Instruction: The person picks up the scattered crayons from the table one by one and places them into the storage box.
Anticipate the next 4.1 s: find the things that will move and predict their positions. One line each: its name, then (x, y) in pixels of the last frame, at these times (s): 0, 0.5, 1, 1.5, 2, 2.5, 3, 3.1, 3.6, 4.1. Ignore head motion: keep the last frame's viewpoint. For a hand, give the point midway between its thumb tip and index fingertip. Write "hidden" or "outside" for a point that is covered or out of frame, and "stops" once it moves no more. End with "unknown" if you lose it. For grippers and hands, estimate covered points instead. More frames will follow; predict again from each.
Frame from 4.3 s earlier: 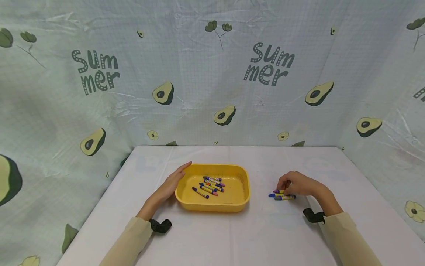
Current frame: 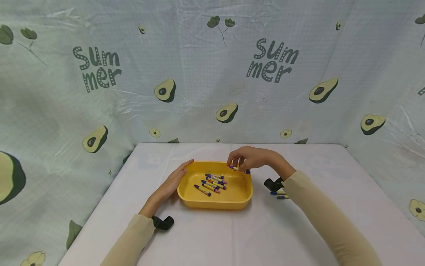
purple crayon with yellow wrapper: (239, 170) (227, 174) (216, 182) (212, 184) stops
right hand: (230, 169) (218, 174) (209, 179) (205, 181) (205, 182) (215, 176) (235, 169) (240, 169) (264, 176) (272, 184)

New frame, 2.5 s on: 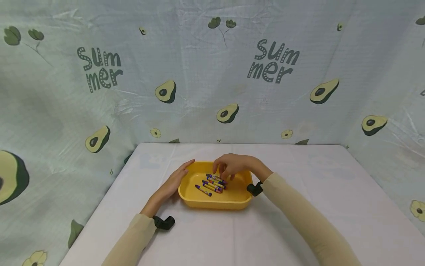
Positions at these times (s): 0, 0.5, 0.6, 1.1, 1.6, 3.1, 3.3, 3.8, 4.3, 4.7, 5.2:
right hand: (215, 176) (236, 170) (240, 169) (264, 177) (272, 185) (275, 190) (274, 191) (273, 191) (272, 188) (273, 189) (275, 186)

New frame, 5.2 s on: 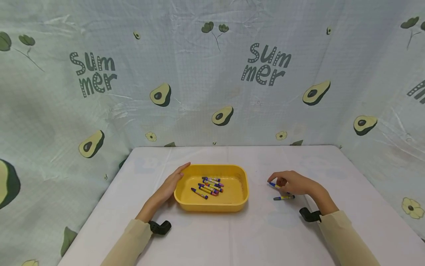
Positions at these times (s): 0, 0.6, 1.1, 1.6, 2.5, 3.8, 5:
blue crayon with yellow wrapper: (278, 188) (278, 186) (272, 180) (264, 176) (236, 171) (213, 183) (212, 185)
right hand: (270, 186) (270, 184) (264, 178) (255, 175) (227, 170) (205, 182) (206, 182)

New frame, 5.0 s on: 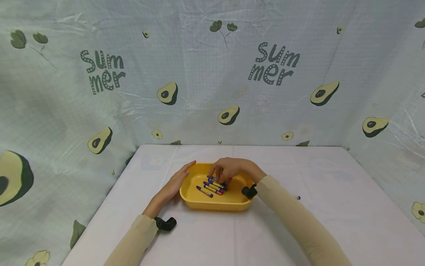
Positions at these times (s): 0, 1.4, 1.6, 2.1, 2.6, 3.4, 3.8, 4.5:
gray crayon with yellow wrapper: (298, 197) (298, 197) (298, 197) (298, 197) (291, 195) (290, 190) stops
right hand: (212, 180) (270, 183) (276, 188) (281, 195) (281, 197) (279, 192) (281, 195) (280, 190)

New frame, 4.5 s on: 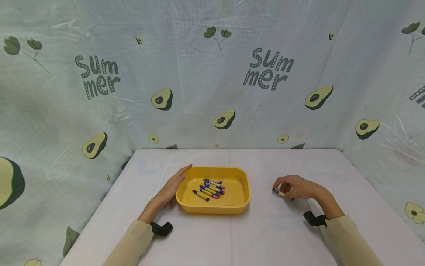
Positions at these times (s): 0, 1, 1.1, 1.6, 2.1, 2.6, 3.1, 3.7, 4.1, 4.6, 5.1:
gray crayon with yellow wrapper: (282, 194) (281, 196) (281, 196) (280, 196) (280, 195) (278, 187) (263, 174) (233, 172) (222, 178) (215, 186) (215, 186)
right hand: (276, 194) (275, 194) (274, 194) (273, 195) (272, 193) (269, 185) (254, 173) (225, 172) (214, 178) (209, 184) (209, 184)

